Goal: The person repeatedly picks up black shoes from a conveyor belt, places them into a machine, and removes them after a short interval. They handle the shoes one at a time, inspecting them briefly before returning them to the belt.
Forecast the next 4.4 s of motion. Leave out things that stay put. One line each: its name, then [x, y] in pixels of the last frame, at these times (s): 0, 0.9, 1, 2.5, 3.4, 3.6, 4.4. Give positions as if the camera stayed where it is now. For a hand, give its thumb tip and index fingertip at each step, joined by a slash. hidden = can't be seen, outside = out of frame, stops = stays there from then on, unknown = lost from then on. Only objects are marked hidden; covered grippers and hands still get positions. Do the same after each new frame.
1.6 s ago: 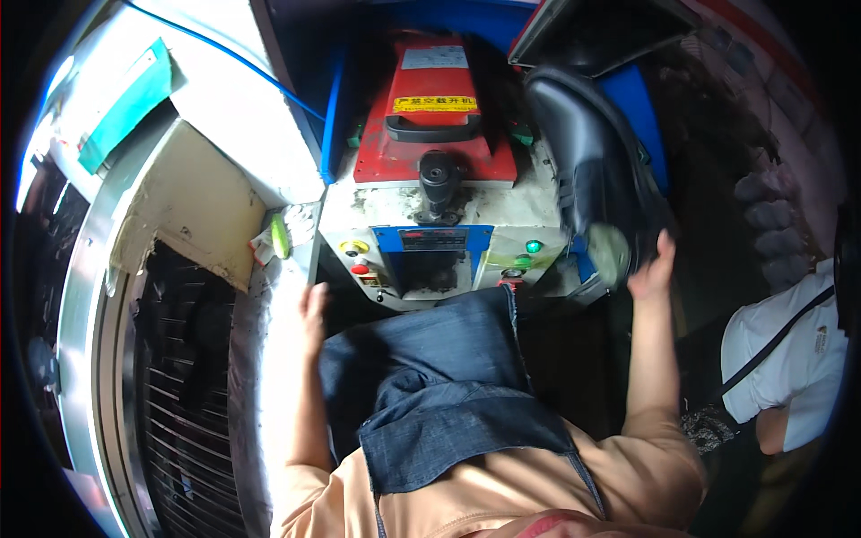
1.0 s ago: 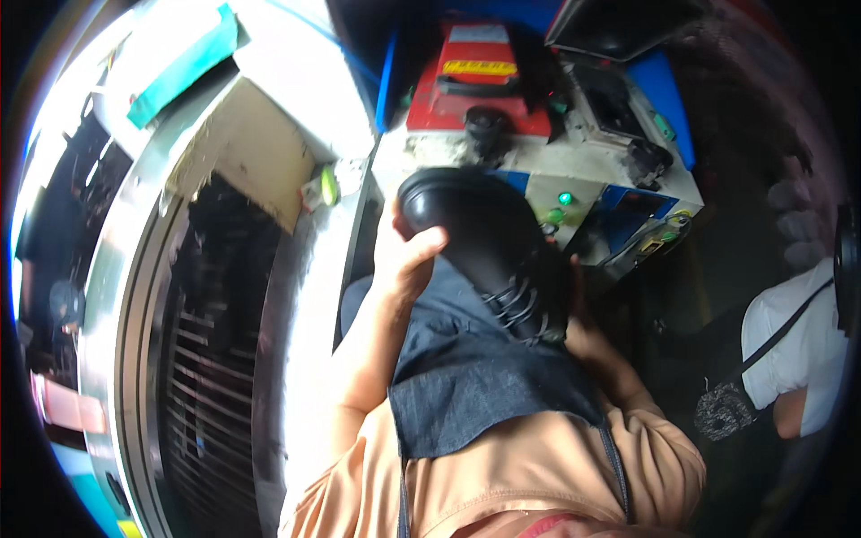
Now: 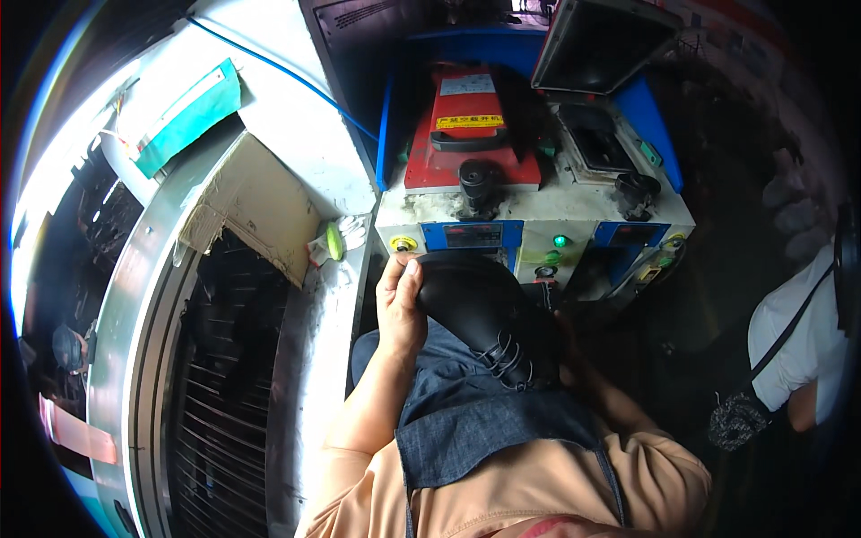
black lace-up shoe: [484, 312] [384, 281] [372, 287] hidden hidden hidden hidden
left hand: [412, 261]/[421, 266] [401, 323]/[412, 315] [386, 324]/[395, 313] [250, 427]/[244, 424] [326, 373]/[320, 378] [330, 372]/[326, 375] [291, 367]/[293, 369]
right hand: [557, 313]/[527, 313] [468, 302]/[429, 301] [467, 303]/[430, 295] [483, 314]/[483, 308] [486, 316]/[489, 312] [493, 311]/[493, 308] [477, 309]/[475, 305]

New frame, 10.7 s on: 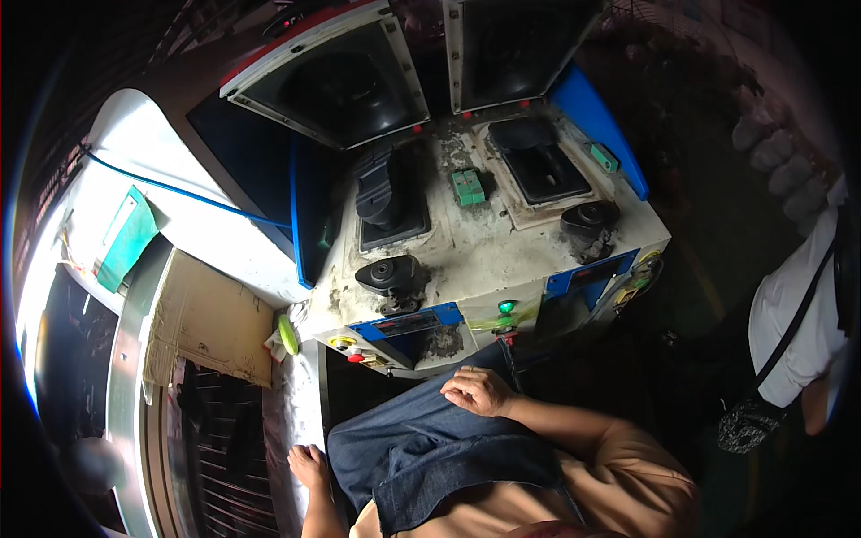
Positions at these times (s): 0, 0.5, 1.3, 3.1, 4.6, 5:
black lace-up shoe: hidden hidden hidden hidden [410, 414] [486, 334]
left hand: [312, 448]/[306, 452] [183, 404]/[162, 383] [81, 377]/[60, 372] outside [376, 463]/[387, 418] [369, 391]/[361, 358]
right hand: [447, 395]/[453, 393] [446, 394]/[453, 392] [447, 395]/[452, 392] [462, 353]/[461, 354] [502, 337]/[455, 373] [601, 355]/[565, 350]

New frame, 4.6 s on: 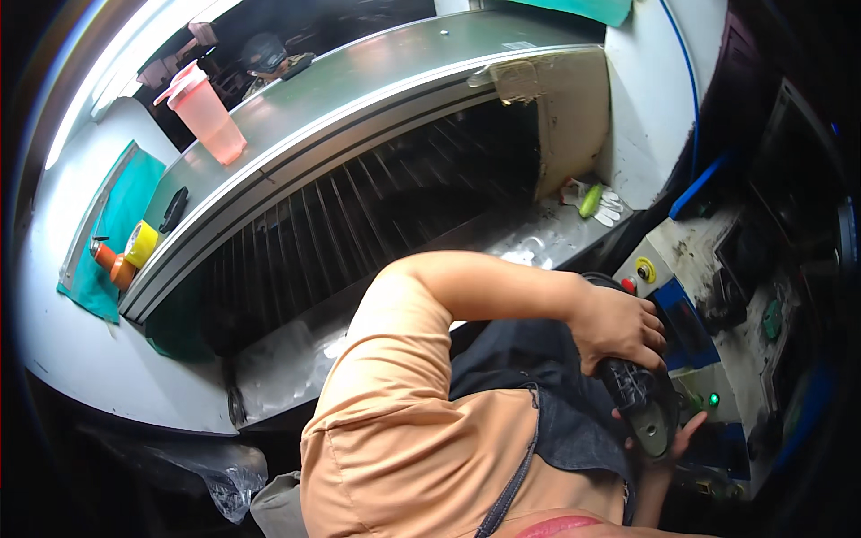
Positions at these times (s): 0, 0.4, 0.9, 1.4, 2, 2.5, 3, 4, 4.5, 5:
black lace-up shoe: [635, 373] [681, 391] [813, 362] [796, 350] [796, 352] [797, 354] hidden hidden hidden hidden
left hand: [592, 371]/[664, 370] [649, 329]/[682, 313] [522, 257]/[511, 254] [518, 257]/[509, 254] [651, 362]/[649, 361] [670, 404]/[673, 405] [647, 350]/[640, 352] [490, 268]/[480, 265] [485, 263]/[475, 260] [482, 262]/[473, 260]
right hand: [704, 411]/[658, 386] [682, 491]/[676, 459] [815, 383]/[822, 377] [786, 372]/[803, 349] [775, 460]/[776, 456] [710, 490]/[707, 493] [665, 484]/[666, 482] [624, 393]/[626, 396] [628, 398]/[629, 400] [629, 398]/[631, 401]

